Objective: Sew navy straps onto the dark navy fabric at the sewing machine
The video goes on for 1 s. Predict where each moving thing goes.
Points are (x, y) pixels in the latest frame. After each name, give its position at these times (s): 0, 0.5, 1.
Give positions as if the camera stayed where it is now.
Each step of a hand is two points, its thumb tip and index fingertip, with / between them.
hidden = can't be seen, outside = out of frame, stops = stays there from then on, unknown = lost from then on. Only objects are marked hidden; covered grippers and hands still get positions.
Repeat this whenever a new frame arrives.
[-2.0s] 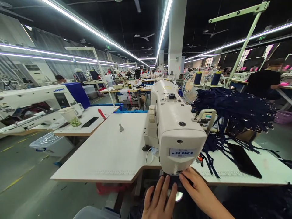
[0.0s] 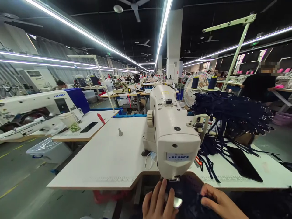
dark navy fabric piece: (187, 200) (163, 203) (180, 200)
left hand: (173, 203)/(172, 193) (147, 203)/(152, 190) (168, 208)/(174, 194)
right hand: (200, 197)/(202, 200) (178, 183)/(173, 188) (179, 176)/(180, 179)

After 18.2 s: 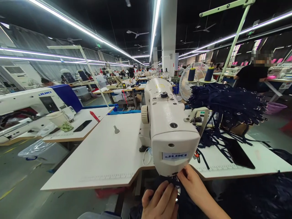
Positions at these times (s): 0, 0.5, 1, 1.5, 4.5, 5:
dark navy fabric piece: (171, 186) (169, 184) (170, 185) (172, 184) hidden (178, 208)
left hand: (175, 199)/(177, 190) (179, 197)/(174, 181) (178, 196)/(174, 180) (177, 197)/(171, 181) unknown
right hand: (177, 168)/(175, 170) (172, 164)/(166, 158) (172, 164)/(166, 156) (173, 167)/(169, 167) unknown

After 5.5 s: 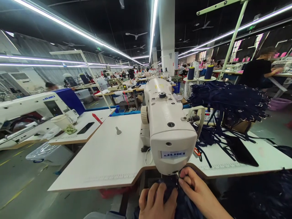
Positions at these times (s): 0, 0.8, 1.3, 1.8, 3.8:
dark navy fabric piece: (178, 198) (179, 193) (179, 192) (180, 191) (174, 190)
left hand: (173, 196)/(175, 189) (174, 193)/(175, 183) (174, 187)/(172, 179) (173, 185)/(172, 179) (173, 192)/(174, 183)
right hand: (179, 178)/(180, 180) (178, 172)/(177, 172) (179, 168)/(178, 169) (178, 168)/(177, 168) (178, 171)/(177, 168)

